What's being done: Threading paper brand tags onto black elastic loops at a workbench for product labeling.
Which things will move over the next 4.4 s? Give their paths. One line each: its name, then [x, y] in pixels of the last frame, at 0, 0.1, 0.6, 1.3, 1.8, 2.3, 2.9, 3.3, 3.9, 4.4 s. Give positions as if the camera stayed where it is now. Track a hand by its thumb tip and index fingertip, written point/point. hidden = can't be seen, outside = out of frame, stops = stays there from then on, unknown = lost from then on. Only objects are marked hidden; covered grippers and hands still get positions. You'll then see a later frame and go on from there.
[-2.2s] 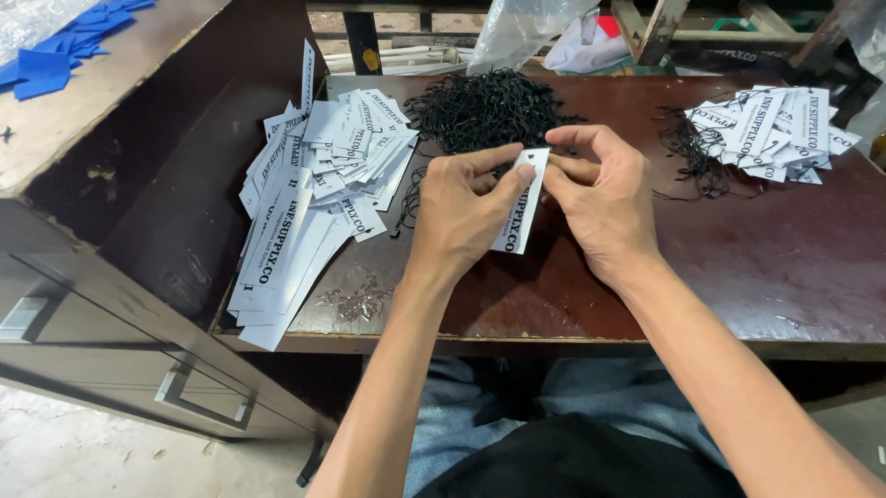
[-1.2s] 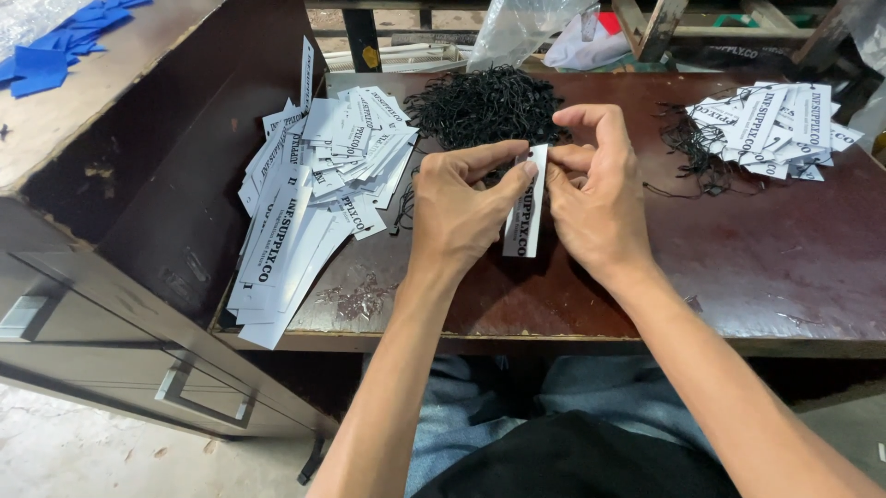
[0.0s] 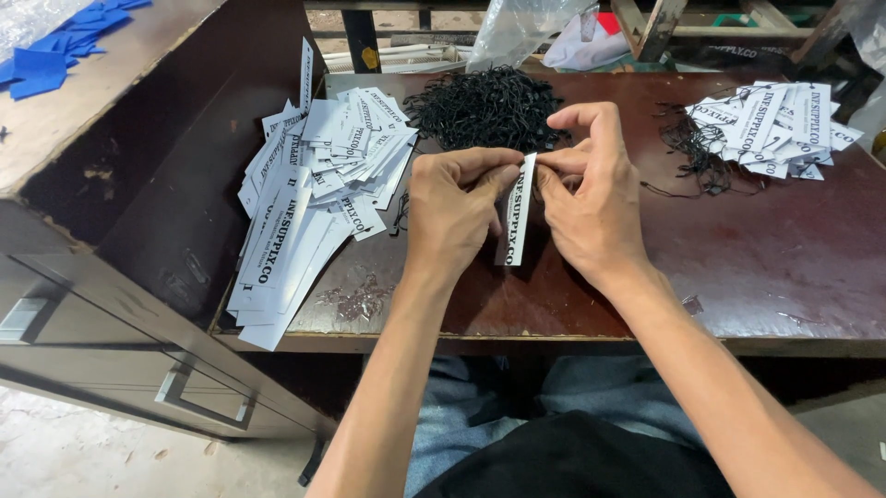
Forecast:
white paper brand tag: [518, 210] [519, 207] [526, 208] [547, 186] [544, 191] [550, 195] [548, 196] [544, 193] [525, 187] [518, 205]
left hand: [515, 171]/[521, 154] [515, 172]/[523, 153] [515, 165]/[519, 152] [509, 147]/[519, 167] [506, 152]/[516, 145] [517, 164]/[526, 158] [521, 177]/[533, 165] [520, 186]/[533, 162] [497, 155]/[506, 137] [510, 156]/[518, 146]
right hand: [537, 162]/[556, 126] [537, 160]/[558, 122] [522, 154]/[547, 121] [551, 134]/[569, 115] [524, 171]/[535, 136] [532, 172]/[533, 149] [529, 177]/[533, 152] [524, 173]/[530, 148] [526, 152]/[537, 142] [524, 176]/[539, 141]

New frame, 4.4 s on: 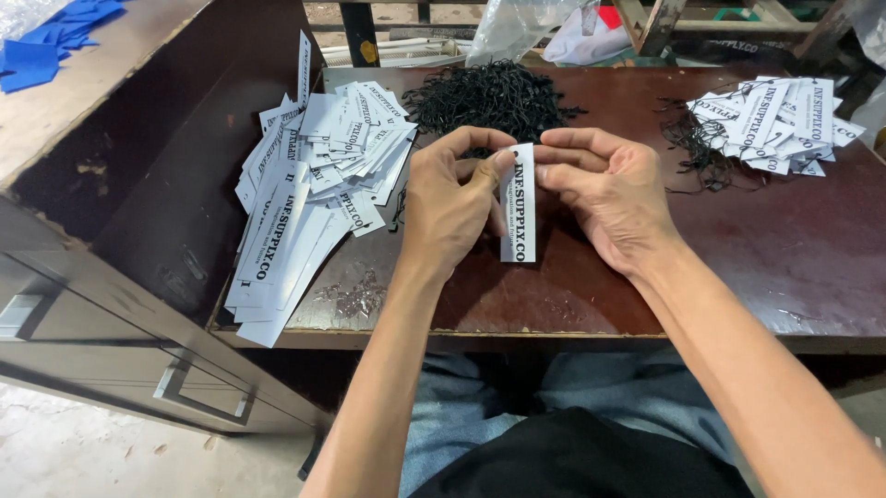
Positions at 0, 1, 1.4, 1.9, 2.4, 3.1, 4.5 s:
white paper brand tag: [518, 202] [517, 195] [520, 201] [520, 197] [533, 194] [509, 145] [505, 125]
left hand: [510, 153]/[517, 143] [512, 141]/[519, 142] [510, 146]/[520, 170] [507, 150]/[506, 140] [518, 153]/[520, 149] [453, 134]/[454, 132] [492, 127]/[495, 133]
right hand: [524, 173]/[539, 138] [516, 140]/[534, 99] [510, 149]/[505, 139] [524, 133]/[512, 151] [529, 141]/[512, 157] [505, 172]/[497, 146] [527, 149]/[532, 133]

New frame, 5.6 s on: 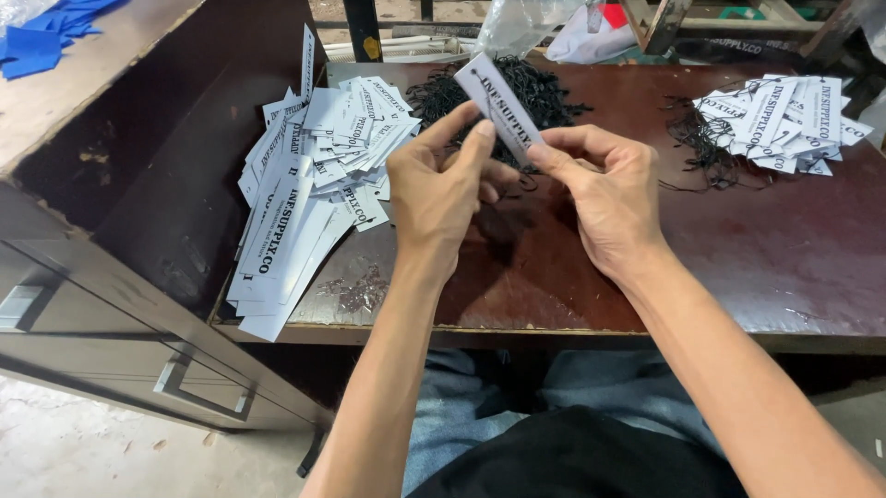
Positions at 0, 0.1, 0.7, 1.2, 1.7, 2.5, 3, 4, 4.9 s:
white paper brand tag: [500, 108] [503, 106] [792, 86] [770, 109] stops
left hand: [488, 126]/[481, 105] [497, 131]/[488, 109] [494, 134]/[507, 143] [491, 139]/[505, 149] [495, 162]/[506, 163] [490, 147]/[496, 142] [439, 115]/[445, 112] [509, 161]/[513, 106] [488, 111]/[496, 107]
right hand: [516, 144]/[530, 136] [513, 139]/[525, 135] [784, 105]/[803, 110] [609, 135]/[620, 132] [515, 173]/[515, 170] [513, 170]/[524, 176] [536, 178]/[560, 197] [520, 140]/[519, 143] [539, 160]/[516, 159]

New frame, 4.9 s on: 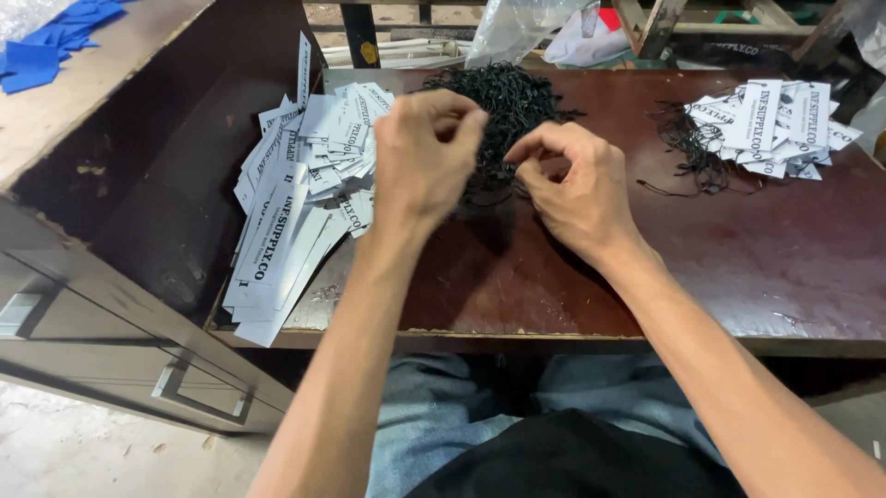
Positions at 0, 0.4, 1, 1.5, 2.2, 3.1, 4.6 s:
white paper brand tag: hidden hidden [414, 116] [517, 131] [518, 124] [526, 133] [508, 137]
left hand: [480, 116]/[488, 113] [372, 147]/[360, 134] [369, 133]/[371, 109] [493, 140]/[490, 134] [492, 143]/[499, 138] [516, 134]/[501, 138] [520, 142]/[526, 139]
right hand: [531, 165]/[508, 164] [525, 174]/[508, 150] [506, 162]/[502, 147] [504, 155]/[503, 144] [535, 129]/[538, 113] [528, 146]/[527, 144] [536, 134]/[520, 135]

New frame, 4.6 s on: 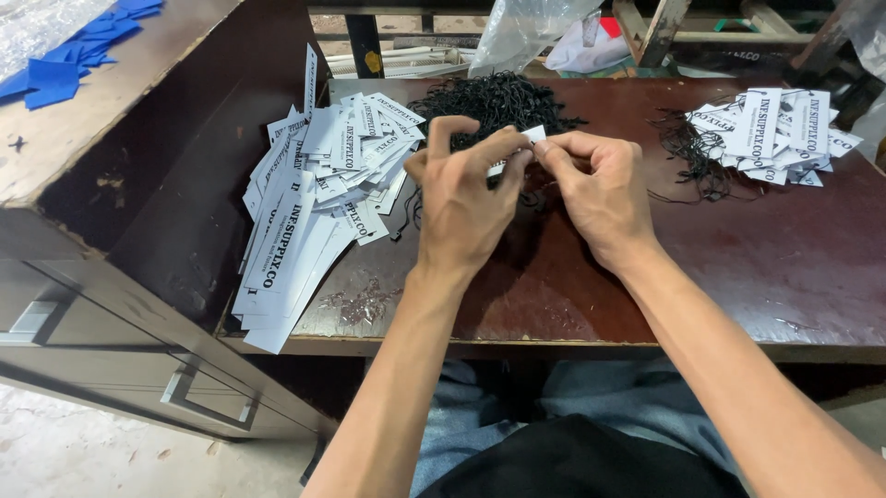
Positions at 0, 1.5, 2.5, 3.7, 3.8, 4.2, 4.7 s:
white paper brand tag: [512, 149] [492, 146] [571, 99] [751, 127] stops
left hand: [523, 153]/[529, 150] [469, 132]/[463, 124] [468, 134]/[466, 130] [464, 135]/[480, 144] [465, 136]/[481, 147] [477, 147]/[494, 155] [484, 158]/[496, 143]
right hand: [539, 145]/[523, 145] [508, 168]/[509, 175] [581, 134]/[585, 133] [654, 117]/[670, 126] [587, 129]/[597, 135] [504, 162]/[507, 147] [498, 141]/[505, 150]

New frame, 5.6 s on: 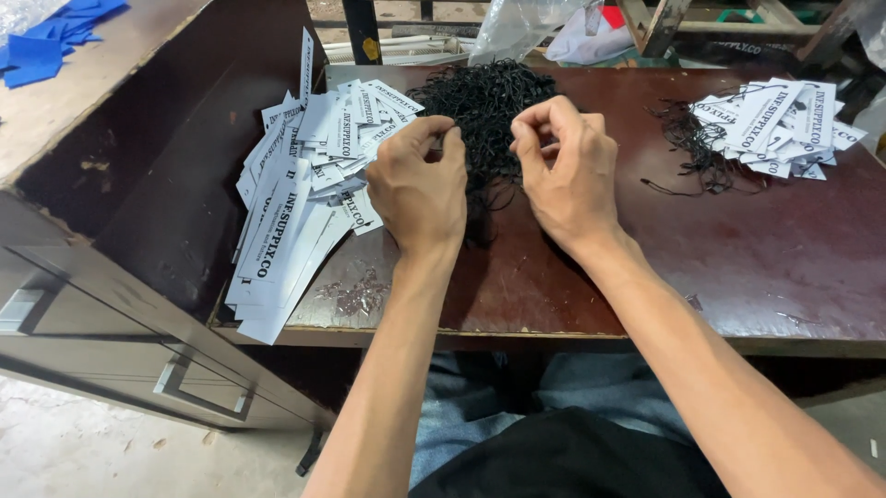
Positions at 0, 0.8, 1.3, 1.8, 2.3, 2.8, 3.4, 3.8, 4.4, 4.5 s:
white paper brand tag: hidden hidden hidden [428, 112] [473, 120] [388, 112] [457, 127] [458, 128] [463, 131] [465, 133]
left hand: [450, 130]/[454, 124] [377, 147]/[359, 130] [348, 160]/[352, 137] [440, 149]/[427, 134] [512, 136]/[512, 149] [428, 105]/[432, 110] [496, 132]/[494, 127] [488, 130]/[488, 152] [497, 132]/[490, 174] [498, 134]/[478, 182]
right hand: [520, 125]/[517, 135] [527, 117]/[522, 132] [518, 133]/[520, 125] [530, 119]/[526, 135] [512, 118]/[517, 132] [533, 131]/[535, 134] [477, 147]/[477, 147] [525, 120]/[518, 136] [503, 156]/[487, 121] [505, 157]/[482, 131]

